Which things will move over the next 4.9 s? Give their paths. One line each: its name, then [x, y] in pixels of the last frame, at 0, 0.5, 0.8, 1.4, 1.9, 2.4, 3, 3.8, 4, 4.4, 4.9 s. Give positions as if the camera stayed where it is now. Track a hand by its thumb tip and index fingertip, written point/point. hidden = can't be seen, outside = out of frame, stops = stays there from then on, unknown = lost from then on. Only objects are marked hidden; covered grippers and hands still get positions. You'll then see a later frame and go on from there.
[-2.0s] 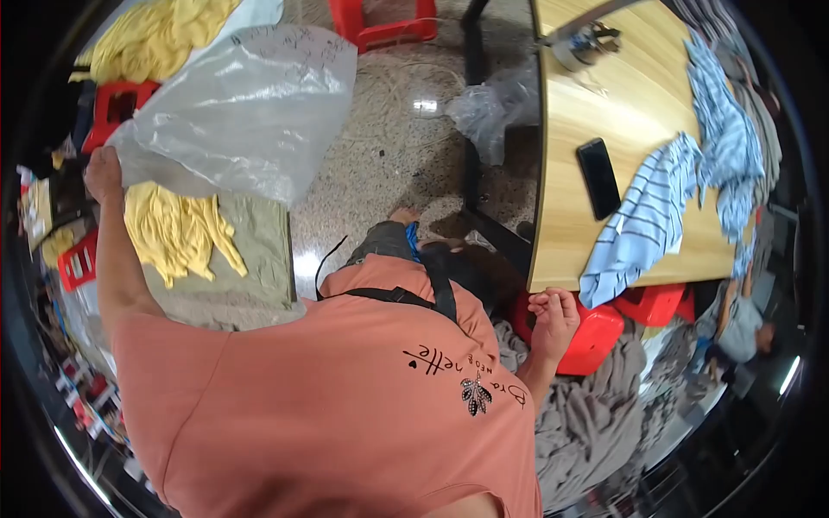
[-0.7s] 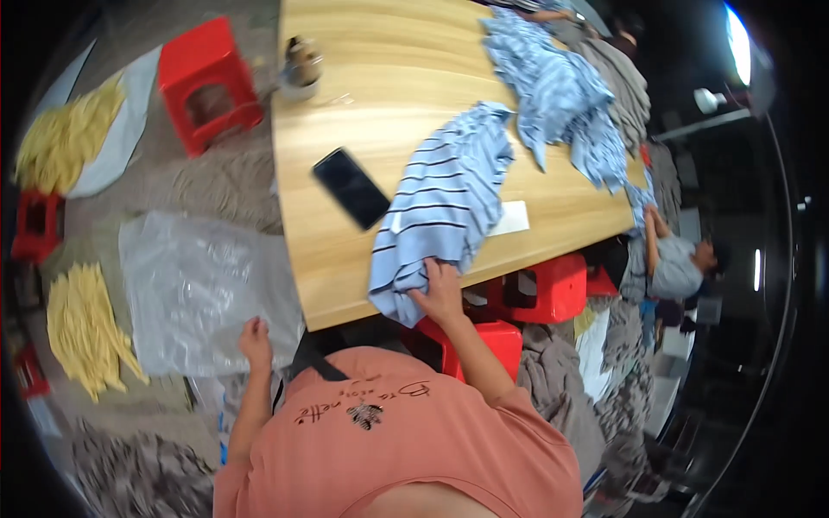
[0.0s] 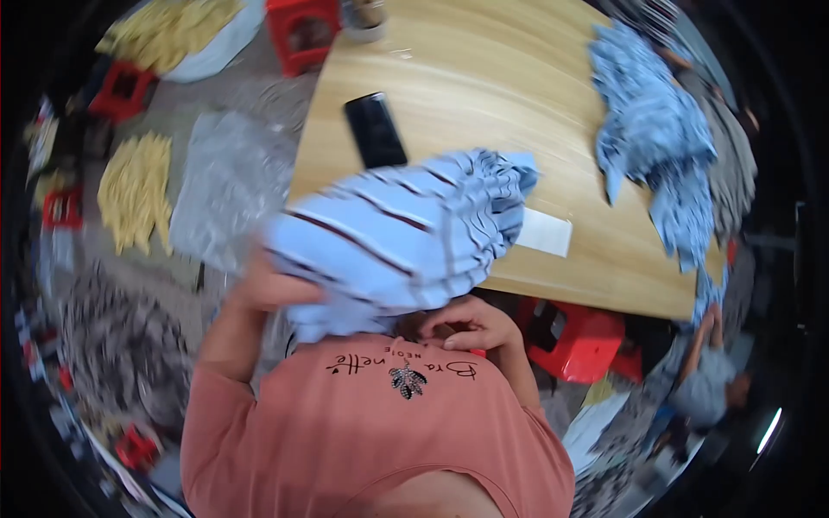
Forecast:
blue striped cardigan: [395, 240] [169, 251] [250, 204] hidden hidden hidden hidden hidden hidden hidden hidden
blue striped cardigan: hidden hidden hidden [629, 125] [671, 155] [656, 191] [611, 214] stops
blue striped cardigan: hidden hidden hidden [683, 156] [683, 156] [683, 156] [659, 150] [636, 198] [617, 201] [619, 216] [650, 243]
left hand: [320, 293]/[327, 227] [151, 253]/[139, 238] [307, 286]/[307, 286] [411, 233]/[408, 230] [507, 190]/[503, 199] [543, 245]/[537, 239] [487, 229]/[481, 216] [575, 231]/[583, 209] [578, 257]/[579, 233] [563, 255]/[582, 235] [566, 360]/[582, 324]
right hand: [447, 349]/[428, 334] [431, 313]/[422, 290] [428, 289]/[432, 273] [584, 203]/[605, 197] [572, 208]/[577, 211] [495, 290]/[484, 285] [667, 172]/[659, 174] [566, 297]/[572, 279] [561, 305]/[566, 296] [561, 299]/[573, 275] [611, 231]/[637, 185]

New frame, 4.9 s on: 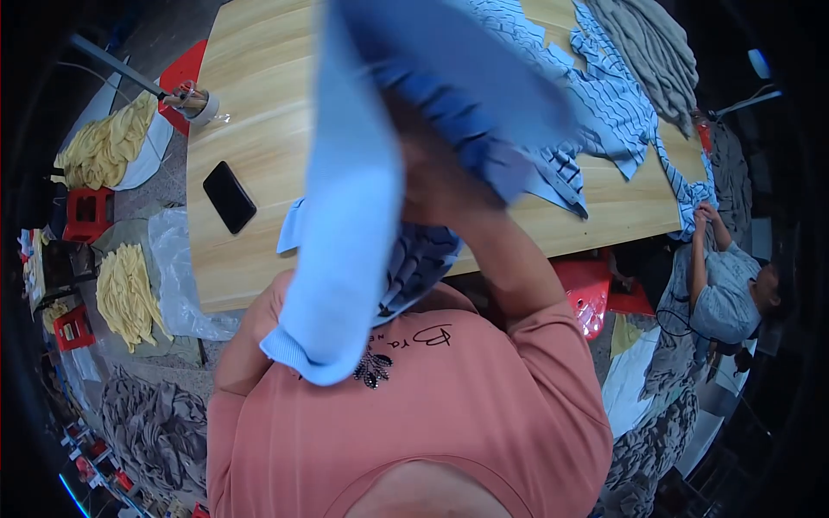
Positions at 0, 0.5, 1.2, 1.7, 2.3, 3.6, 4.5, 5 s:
blue striped cardigan: [421, 168] [397, 173] [428, 152] [445, 147] [449, 160] [442, 144] [437, 143] [431, 155]
left hand: [283, 354]/[333, 308] [288, 248]/[277, 245] [414, 239]/[410, 219] [403, 225]/[401, 186] [414, 291]/[395, 280] [358, 237]/[362, 237] [356, 240]/[361, 237] [356, 246]/[358, 242]
right hand: [354, 187]/[331, 124] [402, 218]/[415, 216] [443, 218]/[435, 214] [462, 190]/[449, 185] [484, 219]/[489, 207] [372, 248]/[371, 230] [377, 242]/[375, 233] [380, 257]/[380, 245]

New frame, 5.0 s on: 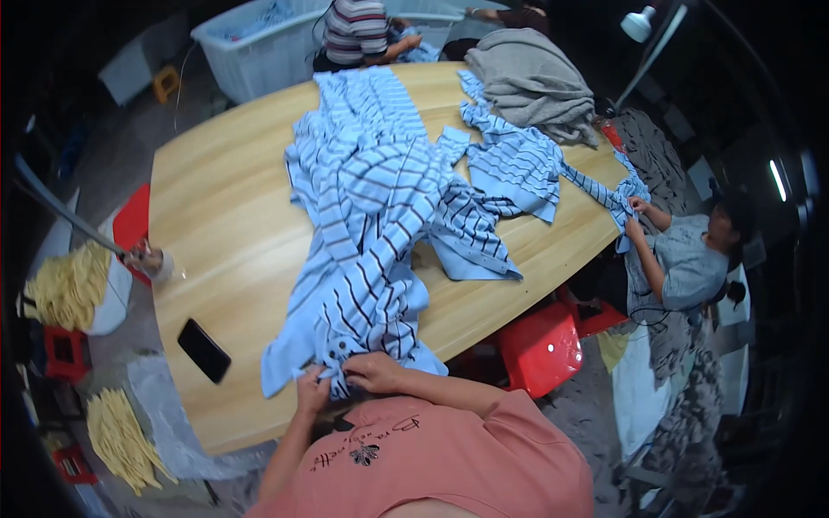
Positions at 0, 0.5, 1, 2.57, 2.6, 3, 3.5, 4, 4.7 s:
blue striped cardigan: [367, 278] [365, 315] [352, 324] [408, 373] [415, 373] [502, 343] [431, 385] [360, 358] [399, 318]
left hand: [327, 374]/[328, 371] [314, 377]/[311, 367] [305, 361]/[299, 355] [466, 467]/[464, 465] [473, 474]/[471, 472] [484, 492]/[468, 485] [275, 352]/[289, 352] [180, 429]/[179, 414] [392, 326]/[374, 323]
right hand: [350, 381]/[346, 371] [359, 397]/[351, 391] [411, 442]/[409, 433] [390, 373]/[376, 363] [398, 367]/[384, 357] [495, 380]/[477, 362] [501, 341]/[458, 348] [500, 269]/[500, 264] [438, 346]/[439, 344]

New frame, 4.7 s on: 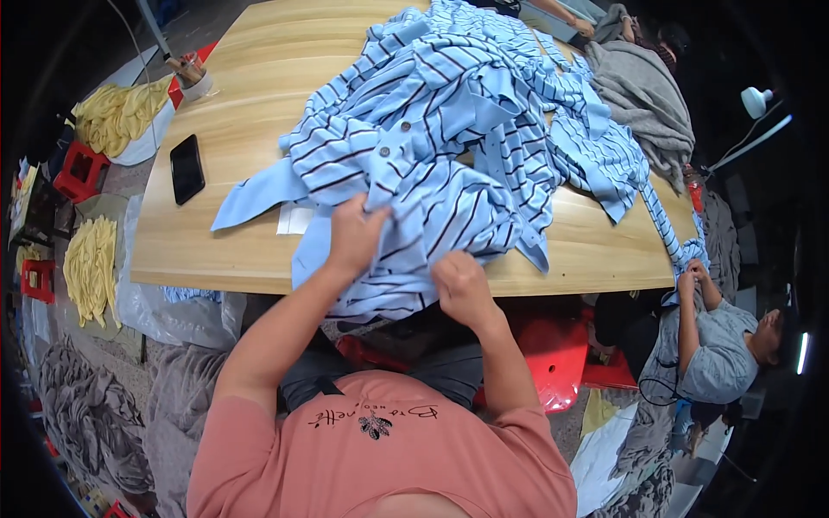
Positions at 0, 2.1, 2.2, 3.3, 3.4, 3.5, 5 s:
blue striped cardigan: [408, 214] [519, 401] [519, 400] [322, 344] [325, 339] [326, 338] [347, 372]
left hand: [394, 217]/[375, 205] [385, 361]/[394, 354] [381, 369]/[392, 365] [243, 308]/[270, 297] [245, 305]/[274, 293] [247, 305]/[277, 293] [261, 450]/[301, 353]
right hand: [437, 274]/[440, 271] [550, 508]/[518, 477] [519, 494]/[489, 452] [408, 340]/[402, 324] [408, 336]/[410, 328] [407, 339]/[411, 335] [396, 394]/[386, 388]

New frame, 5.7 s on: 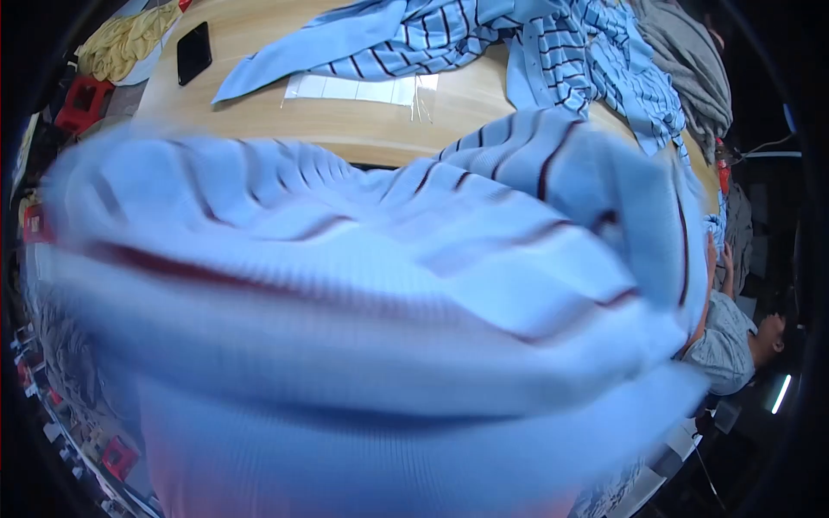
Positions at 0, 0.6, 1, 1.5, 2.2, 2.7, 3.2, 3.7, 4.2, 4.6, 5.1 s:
blue striped cardigan: [389, 285] [482, 336] [347, 238] [377, 259] [368, 242] [381, 251] [383, 250] [381, 244] stops
left hand: [180, 171]/[185, 151] [260, 397]/[287, 342] [229, 272]/[231, 277] [331, 208]/[343, 192] [271, 218]/[270, 212] [375, 231]/[363, 232] [394, 228]/[397, 235] [396, 223]/[399, 216] [394, 228]/[391, 231] [391, 248]/[385, 235] [380, 231]/[385, 218]
right hand: [532, 240]/[551, 205] [601, 358]/[609, 338] [375, 280]/[382, 266] [467, 325]/[469, 311] [454, 231]/[455, 218] [411, 248]/[404, 241] [406, 247]/[398, 235] [411, 242]/[402, 229] [409, 238]/[398, 218] [408, 237]/[396, 218] [398, 227]/[395, 219]

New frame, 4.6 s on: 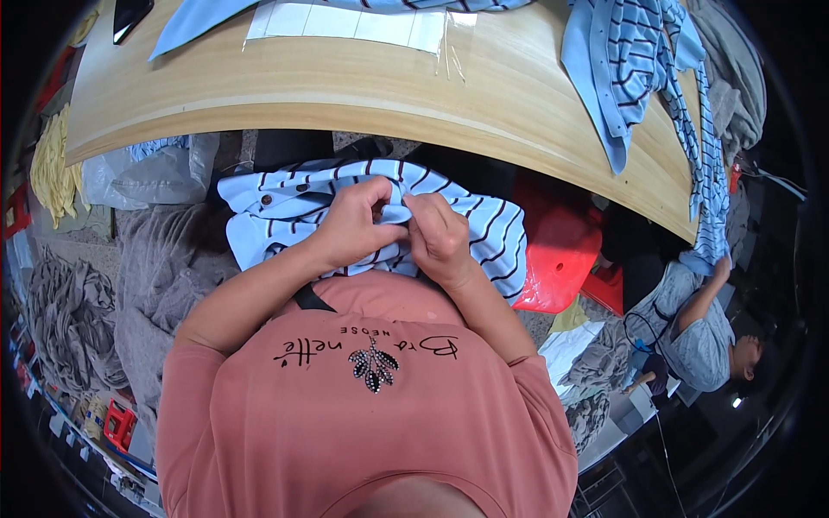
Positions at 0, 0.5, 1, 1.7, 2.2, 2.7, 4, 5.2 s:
blue striped cardigan: [385, 225] [388, 223] [385, 224] [389, 223] [212, 242] [218, 349] [396, 221] [389, 218]
left hand: [396, 227]/[389, 213] [385, 209]/[392, 194] [384, 205]/[396, 188] [383, 209]/[401, 195] [60, 224]/[128, 141] [375, 445]/[364, 435] [436, 221]/[431, 203] [423, 217]/[422, 216]
right hand: [418, 217]/[407, 197] [409, 207]/[406, 199] [407, 212]/[409, 205] [412, 214]/[416, 203] [401, 271]/[386, 230] [352, 221]/[341, 189] [454, 245]/[459, 226] [420, 260]/[416, 247]

